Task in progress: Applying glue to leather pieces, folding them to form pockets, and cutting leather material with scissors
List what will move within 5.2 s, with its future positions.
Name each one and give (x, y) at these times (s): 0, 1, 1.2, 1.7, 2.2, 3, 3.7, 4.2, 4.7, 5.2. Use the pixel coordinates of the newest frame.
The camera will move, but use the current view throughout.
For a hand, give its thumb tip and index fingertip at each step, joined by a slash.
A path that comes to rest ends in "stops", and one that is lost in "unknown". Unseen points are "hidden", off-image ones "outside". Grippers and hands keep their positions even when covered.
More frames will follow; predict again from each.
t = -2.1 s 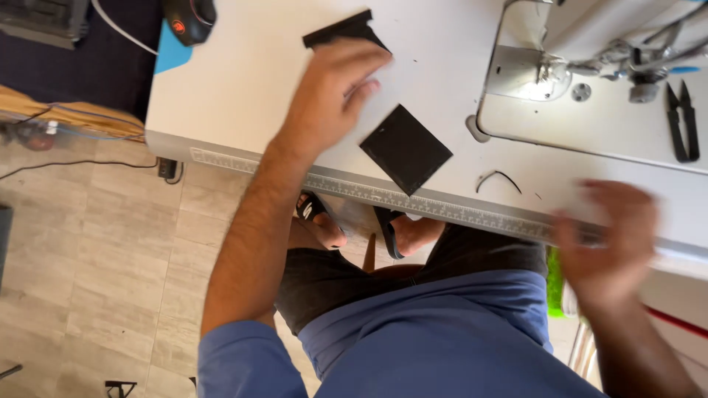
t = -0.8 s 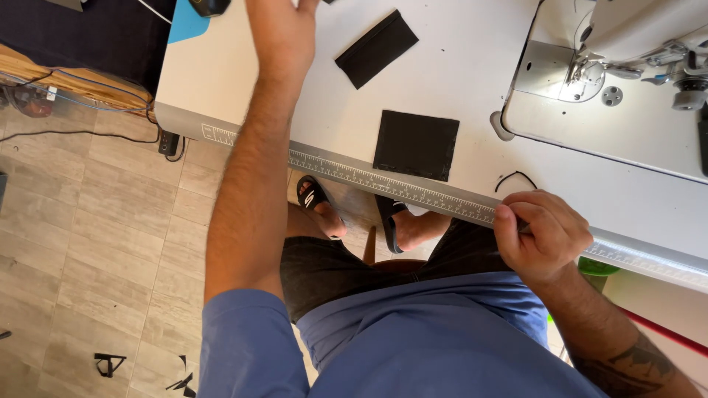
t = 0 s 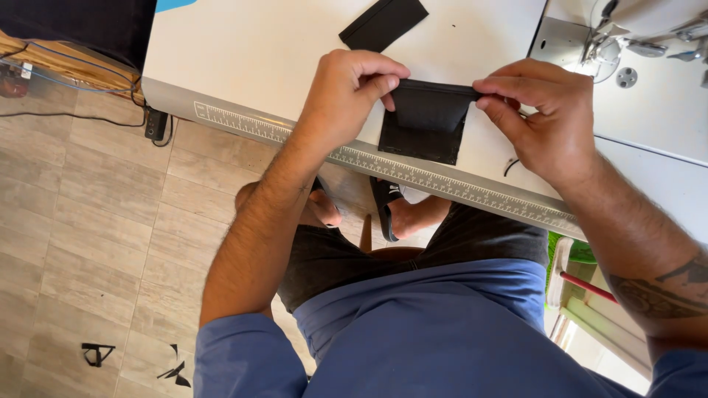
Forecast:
T-shaped black leather pocket piece: (431, 105) (425, 119) (425, 119) (425, 119) (424, 119) (422, 119) (430, 112) stops
rectangular black leather pocket piece: (383, 22) (383, 22) (383, 22) (383, 22) (383, 22) (383, 22) (392, 25) (438, 78) (427, 133) (418, 137)
left hand: (398, 78)/(409, 74) (400, 92)/(402, 86) (399, 92)/(401, 86) (398, 93)/(400, 85) (395, 93)/(398, 83) (395, 94)/(398, 84) (373, 31)/(355, 11) (396, 77)/(396, 64) (399, 104)/(405, 88) (395, 109)/(397, 101)
right hand: (475, 94)/(476, 82) (465, 112)/(464, 100) (462, 113)/(461, 105) (467, 106)/(460, 105) (465, 104)/(465, 100) (461, 107)/(467, 102) (535, 44)/(530, 52) (492, 85)/(512, 40) (478, 108)/(487, 102) (461, 120)/(469, 118)

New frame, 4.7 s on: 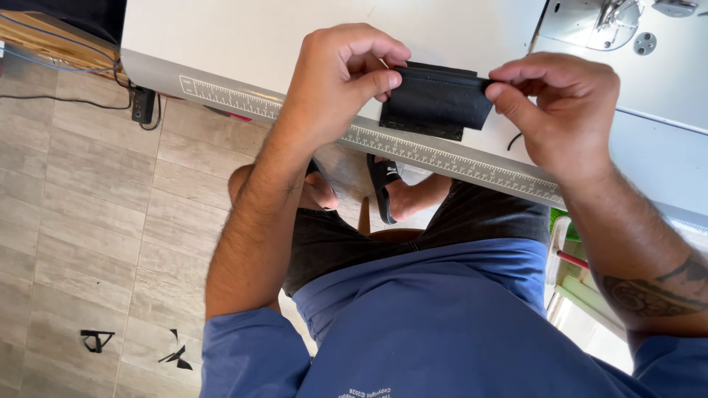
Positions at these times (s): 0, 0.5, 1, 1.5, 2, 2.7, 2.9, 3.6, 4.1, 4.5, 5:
rectangular black leather pocket piece: (438, 101) (429, 110) (426, 111) (427, 106) (429, 98) (426, 90) (425, 91) (426, 93) (430, 79) (428, 91) (427, 95)
left hand: (402, 76)/(408, 58) (397, 83)/(398, 73) (394, 90)/(395, 80) (397, 86)/(397, 76) (370, 66)/(375, 64) (387, 106)/(385, 71) (387, 102)/(385, 61) (396, 102)/(388, 53) (396, 100)/(386, 49) (400, 108)/(389, 52) (408, 133)/(390, 53)
right hand: (485, 81)/(495, 74) (467, 94)/(475, 92) (459, 97)/(467, 93) (469, 96)/(470, 93) (470, 94)/(473, 94) (469, 95)/(472, 96) (470, 94)/(473, 95) (469, 99)/(474, 93) (501, 83)/(494, 72) (486, 89)/(486, 76) (478, 98)/(483, 78)

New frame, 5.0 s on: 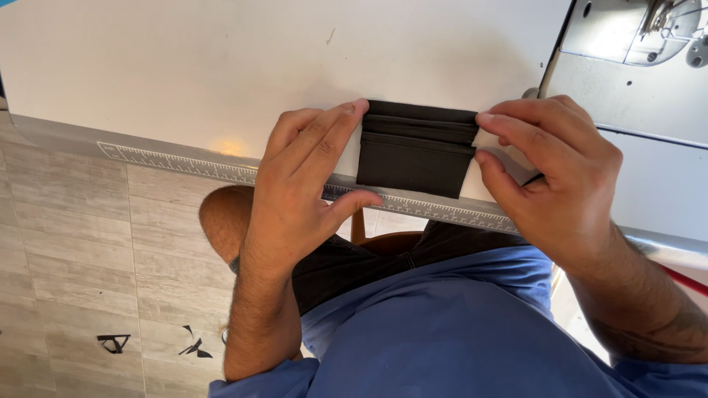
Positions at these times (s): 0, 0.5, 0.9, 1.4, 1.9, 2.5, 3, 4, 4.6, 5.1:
left hand: (394, 199)/(359, 106) (408, 197)/(362, 104) (428, 188)/(363, 97) (427, 194)/(367, 105) (386, 181)/(352, 160) (385, 179)/(354, 158) (387, 181)/(355, 159) (412, 204)/(383, 106) (398, 199)/(347, 143) (392, 199)/(340, 146)
right hand: (477, 140)/(484, 122) (475, 143)/(483, 123) (473, 142)/(483, 124) (473, 143)/(483, 123) (475, 144)/(484, 123) (476, 144)/(482, 128) (475, 144)/(483, 129) (440, 208)/(486, 147) (446, 195)/(469, 153) (445, 193)/(470, 155)

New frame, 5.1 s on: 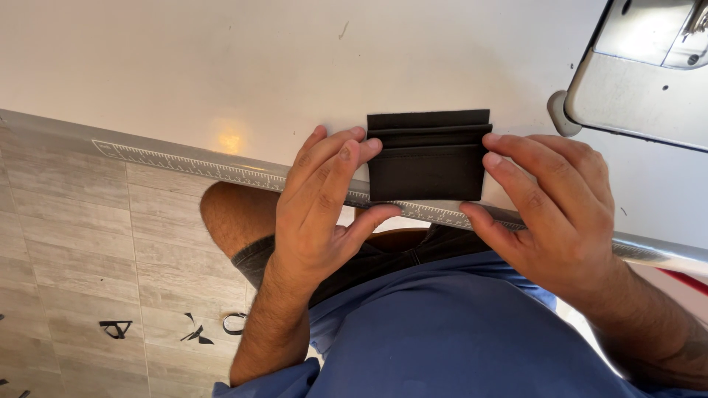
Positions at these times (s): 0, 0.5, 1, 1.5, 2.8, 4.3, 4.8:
large black leather backing panel: (428, 118) (429, 117) (430, 117) (434, 115) (454, 118) (418, 119) (419, 118)
left hand: (404, 202)/(353, 148) (404, 201)/(356, 147) (403, 202)/(362, 152) (432, 215)/(415, 164) (423, 112)/(445, 61) (348, 135)/(346, 90) (372, 206)/(360, 178)
right hand: (461, 197)/(490, 158) (461, 195)/(489, 159) (477, 196)/(494, 188) (484, 195)/(512, 161) (485, 111)/(480, 124) (496, 115)/(482, 113) (493, 116)/(481, 114)

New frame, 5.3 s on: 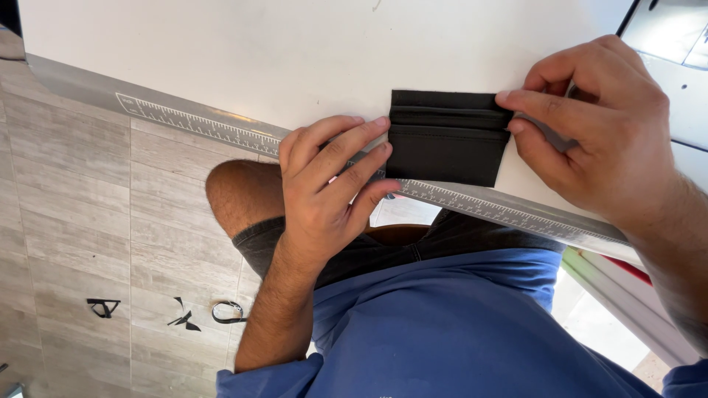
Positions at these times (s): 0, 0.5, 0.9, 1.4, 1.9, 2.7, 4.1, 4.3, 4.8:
left hand: (398, 179)/(390, 148) (396, 181)/(399, 156) (401, 177)/(398, 156) (401, 175)/(397, 156) (400, 176)/(396, 158) (419, 179)/(424, 176) (416, 186)/(418, 180) (406, 203)/(407, 173) (371, 162)/(377, 134)
right hand: (515, 104)/(506, 101) (517, 119)/(507, 101) (510, 118)/(507, 101) (527, 110)/(518, 103) (494, 188)/(501, 189) (479, 180)/(484, 191) (472, 206)/(448, 196) (470, 208)/(471, 187) (490, 199)/(504, 161)

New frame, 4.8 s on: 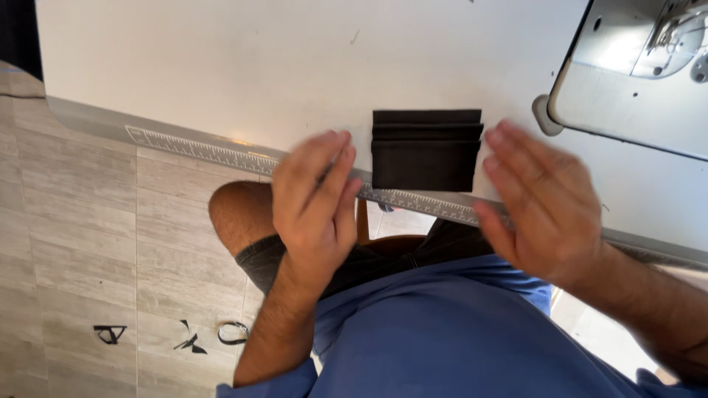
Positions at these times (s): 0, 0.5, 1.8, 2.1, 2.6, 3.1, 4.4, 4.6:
large black leather backing panel: (427, 117) (427, 117) (446, 124) (449, 129) (409, 102) (407, 96) (397, 100) (393, 100)
T-shaped black leather pocket piece: (427, 133) (427, 133) (446, 145) (449, 149) (411, 114) (407, 109) (399, 114) (396, 114)
rectangular black leather pocket piece: (425, 166) (425, 166) (442, 178) (446, 182) (413, 146) (409, 145) (402, 143) (399, 144)
left hand: (357, 175)/(361, 150) (392, 141)/(372, 94) (385, 176)/(364, 137) (389, 174)/(369, 141) (342, 128)/(328, 107) (377, 150)/(376, 106) (391, 161)/(395, 157) (390, 154)/(390, 163)
right hand: (469, 203)/(478, 168) (510, 151)/(513, 130) (512, 164)/(523, 131) (505, 160)/(524, 141) (514, 107)/(509, 107) (449, 167)/(438, 118) (423, 144)/(428, 157) (422, 145)/(423, 163)

